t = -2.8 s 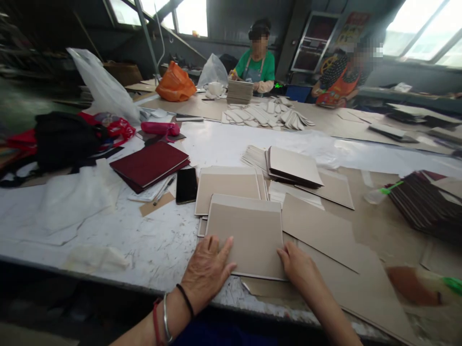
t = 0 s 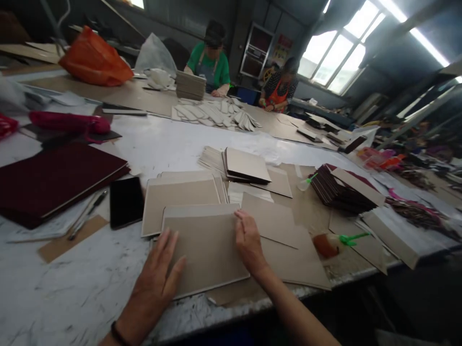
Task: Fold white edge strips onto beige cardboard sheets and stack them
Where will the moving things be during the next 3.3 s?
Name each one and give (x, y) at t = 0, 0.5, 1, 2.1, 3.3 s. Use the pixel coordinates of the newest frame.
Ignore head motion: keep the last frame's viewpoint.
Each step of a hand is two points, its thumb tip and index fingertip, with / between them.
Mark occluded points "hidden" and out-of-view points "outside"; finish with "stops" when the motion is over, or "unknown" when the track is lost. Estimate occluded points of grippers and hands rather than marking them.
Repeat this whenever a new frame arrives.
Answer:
beige board with white edges: (204, 247) (204, 251) (199, 253) (203, 261) (193, 264)
left hand: (182, 262)/(178, 236) (159, 263)/(158, 247) (150, 277)/(150, 258) (156, 279)/(158, 265) (144, 272)/(153, 261)
right hand: (239, 225)/(232, 215) (239, 234)/(235, 230) (238, 250)/(229, 241) (235, 255)/(230, 247) (227, 244)/(220, 243)

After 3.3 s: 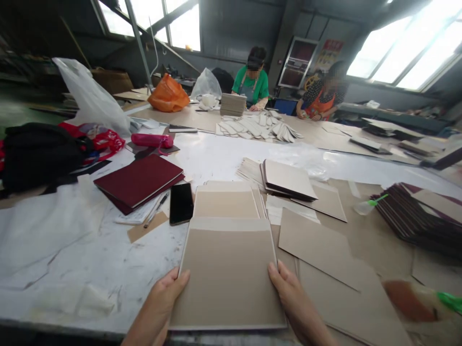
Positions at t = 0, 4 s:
beige board with white edges: (228, 274) (233, 208)
plain beige cardboard sheet: (316, 246) (341, 293)
left hand: (195, 269)/(200, 261) (299, 296)/(291, 276)
right hand: (268, 262)/(259, 258) (402, 339)/(400, 329)

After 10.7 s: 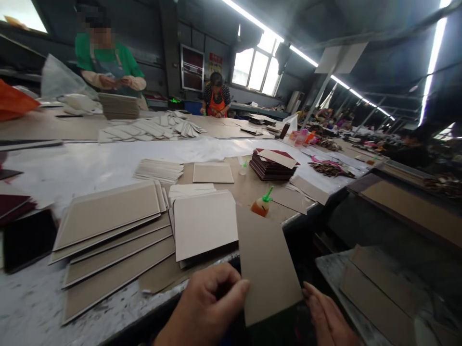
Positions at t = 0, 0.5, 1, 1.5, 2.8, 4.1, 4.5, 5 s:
plain beige cardboard sheet: (266, 261) (207, 211) (209, 221) (211, 222) stops
left hand: (250, 283)/(239, 304) (175, 226)/(171, 240) (183, 235)/(179, 251) (183, 236)/(178, 251) stops
right hand: (312, 303)/(302, 286) (250, 215)/(250, 224) (243, 218)/(247, 226) (242, 220)/(248, 228) (243, 223)/(249, 229) stops

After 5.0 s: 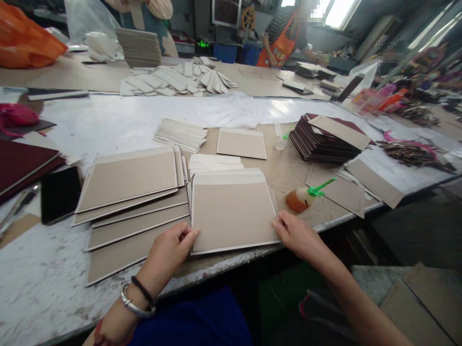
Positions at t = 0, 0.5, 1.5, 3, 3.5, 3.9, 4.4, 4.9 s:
left hand: (201, 230)/(190, 244) (200, 229)/(191, 243) (198, 233)/(191, 243) (228, 254)/(232, 224) (228, 250)/(234, 224) (226, 250)/(233, 224) (228, 254)/(232, 224) (227, 248)/(233, 224)
right hand: (276, 223)/(282, 230) (276, 223)/(282, 230) (276, 222)/(280, 229) (276, 223)/(279, 228) (276, 224)/(279, 229) (277, 223)/(279, 229) (275, 222)/(278, 228) (245, 211)/(250, 185)

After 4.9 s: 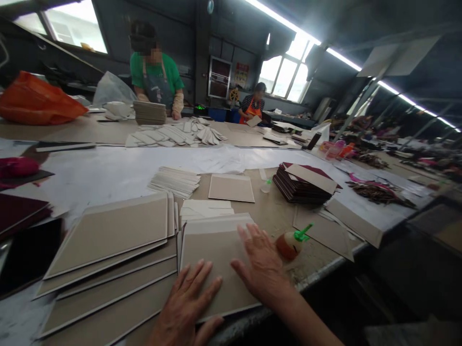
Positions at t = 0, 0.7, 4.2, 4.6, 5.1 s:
plain beige cardboard sheet: (220, 269) (227, 268) hidden hidden (110, 243)
white-lined cover board: (219, 263) (227, 261) hidden hidden (110, 240)
left hand: (215, 312)/(222, 278) (214, 322)/(223, 285) unknown
right hand: (233, 261)/(238, 232) (260, 299)/(264, 269) outside outside unknown

